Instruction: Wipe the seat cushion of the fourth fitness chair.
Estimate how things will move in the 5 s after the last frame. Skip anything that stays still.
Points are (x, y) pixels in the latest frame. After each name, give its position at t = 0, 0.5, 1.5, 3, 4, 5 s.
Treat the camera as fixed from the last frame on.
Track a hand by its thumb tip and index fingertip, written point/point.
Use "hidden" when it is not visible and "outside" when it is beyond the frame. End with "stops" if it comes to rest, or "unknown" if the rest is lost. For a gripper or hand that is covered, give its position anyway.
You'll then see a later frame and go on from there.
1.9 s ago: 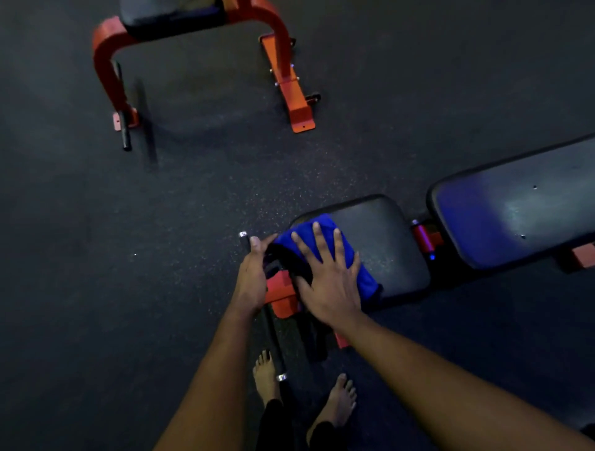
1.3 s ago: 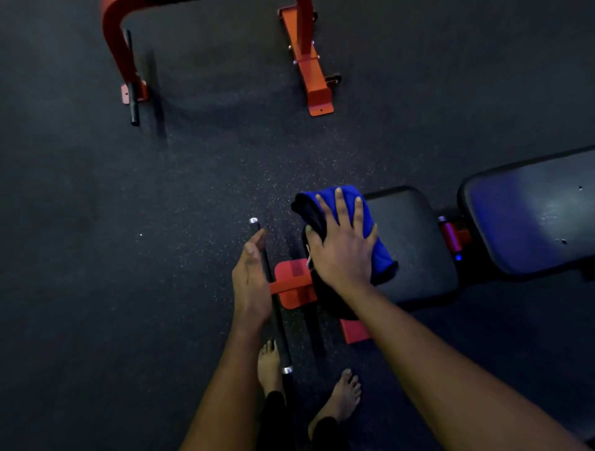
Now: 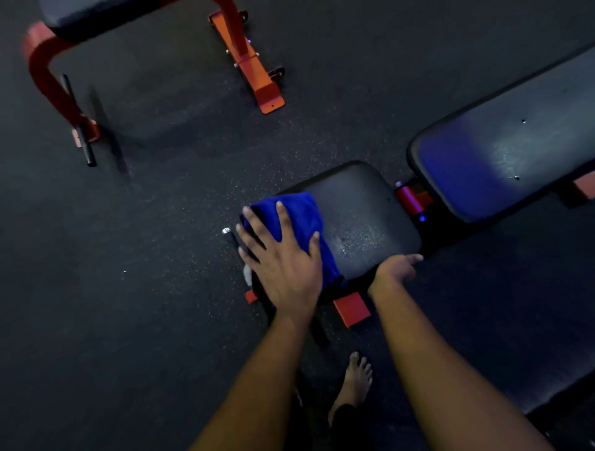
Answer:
blue cleaning cloth: (293, 237) (288, 235) (294, 233) (301, 204) (322, 197) (323, 267)
left hand: (316, 235)/(277, 209) (307, 233)/(282, 206) (312, 236)/(301, 207) (328, 200)/(322, 172) (347, 194)/(343, 167) (344, 255)/(336, 235)

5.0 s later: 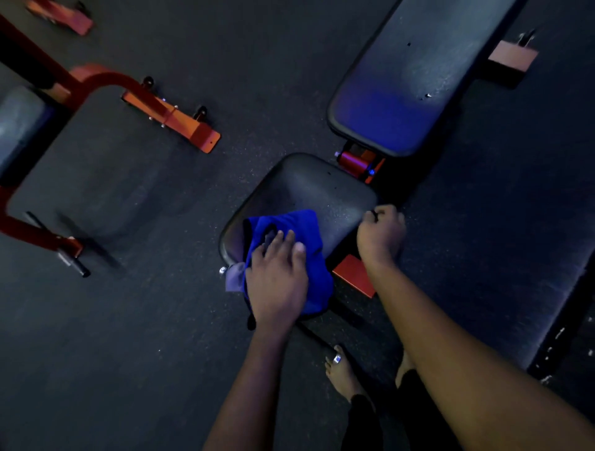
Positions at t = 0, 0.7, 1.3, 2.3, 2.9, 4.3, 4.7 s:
blue cleaning cloth: (286, 262) (291, 263) (302, 260) (331, 236) (345, 225) (351, 199) (346, 183)
left hand: (295, 244)/(288, 229) (228, 220)/(235, 223) (225, 220)/(226, 217) (221, 220)/(228, 225) (221, 220)/(233, 228) stops
right hand: (370, 213)/(377, 212) (260, 250)/(267, 222) (276, 243)/(284, 218) (312, 224)/(322, 198) (328, 211)/(341, 187) (341, 182)/(343, 164) (333, 165)/(338, 153)

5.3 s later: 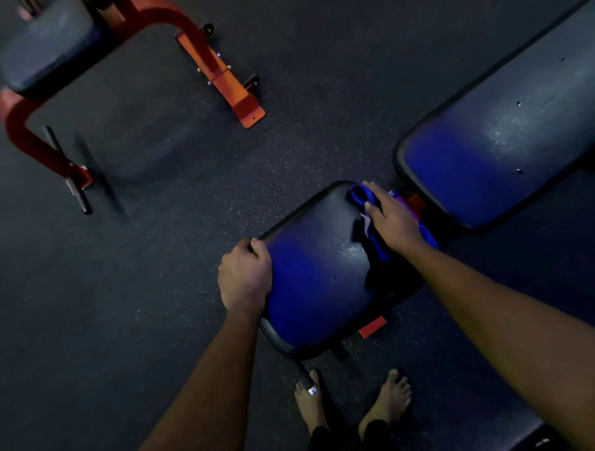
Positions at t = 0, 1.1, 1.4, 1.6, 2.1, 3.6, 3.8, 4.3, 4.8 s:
blue cleaning cloth: (386, 226) (357, 250) (370, 212) (356, 237) (351, 216) (345, 307) (370, 299) (360, 317) (381, 296)
left hand: (253, 238)/(262, 252) (252, 238)/(261, 252) (253, 239)/(262, 254) (254, 239)/(264, 254) (253, 241)/(264, 255) (245, 249)/(254, 245) stops
right hand: (367, 204)/(366, 185) (327, 263)/(308, 243) (352, 187)/(352, 175) (326, 246)/(311, 226) (318, 206)/(313, 185) (329, 298)/(338, 272) (356, 272)/(377, 250) (382, 304)/(412, 313) (409, 285)/(434, 297)

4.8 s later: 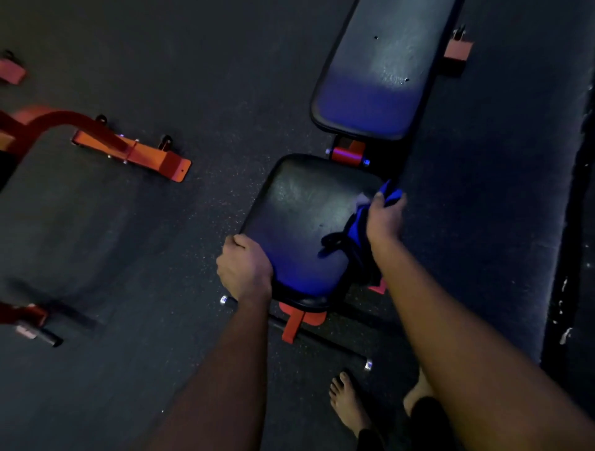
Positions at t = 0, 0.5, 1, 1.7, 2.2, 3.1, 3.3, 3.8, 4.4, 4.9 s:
blue cleaning cloth: (367, 223) (364, 217) (366, 191) (355, 172) (345, 171) (325, 164) (341, 168) (289, 165) (290, 166) (267, 200)
left hand: (234, 239)/(244, 241) (234, 237)/(236, 238) (234, 236)/(238, 238) (235, 230)/(242, 238) (235, 233)/(242, 238) (233, 229)/(242, 236) (233, 230)/(242, 235) (233, 234)/(247, 243) (233, 238)/(245, 248) (204, 260)/(218, 264)
right hand: (382, 196)/(406, 198) (366, 193)/(397, 183) (346, 176)/(359, 165) (332, 155)/(344, 155) (322, 156)/(330, 153) (298, 147)/(306, 147) (315, 159)/(316, 149) (264, 170)/(275, 169) (259, 168)/(270, 170) (235, 211)/(256, 208)

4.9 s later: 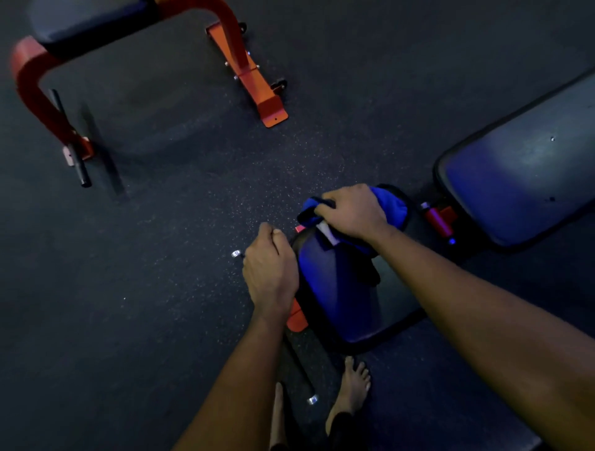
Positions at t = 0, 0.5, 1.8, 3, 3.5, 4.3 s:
blue cleaning cloth: (355, 216) (326, 247) (335, 321) (404, 293) (466, 293) (571, 235)
left hand: (273, 231)/(280, 241) (219, 260)/(233, 273) (246, 255)/(257, 265) (297, 265)/(291, 259) (326, 269)/(319, 249) (482, 212)/(477, 208)
right hand: (321, 204)/(339, 214) (279, 243)/(293, 248) (297, 333)/(301, 281) (392, 277)/(424, 268) (481, 276)/(485, 276) (546, 221)/(556, 189)

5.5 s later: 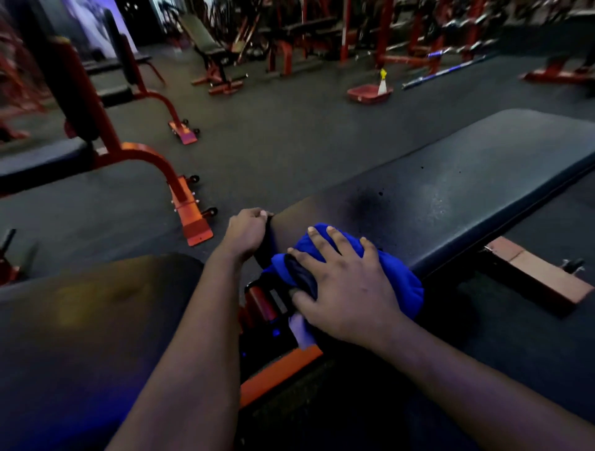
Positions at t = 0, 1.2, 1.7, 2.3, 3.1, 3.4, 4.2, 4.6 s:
blue cleaning cloth: (349, 279) (310, 227) (314, 228) (347, 263) (375, 248) (370, 249) (348, 215) (368, 195)
left hand: (260, 213)/(273, 218) (218, 198)/(229, 206) (236, 203)/(247, 219) (258, 215)/(271, 225) (266, 202)/(264, 215) (268, 206)/(261, 218) stops
right hand: (294, 290)/(291, 248) (269, 223)/(273, 204) (274, 224)/(276, 198) (309, 260)/(309, 222) (336, 235)/(346, 201) (327, 240)/(330, 206) (314, 210)/(313, 185) (334, 188)/(339, 173)

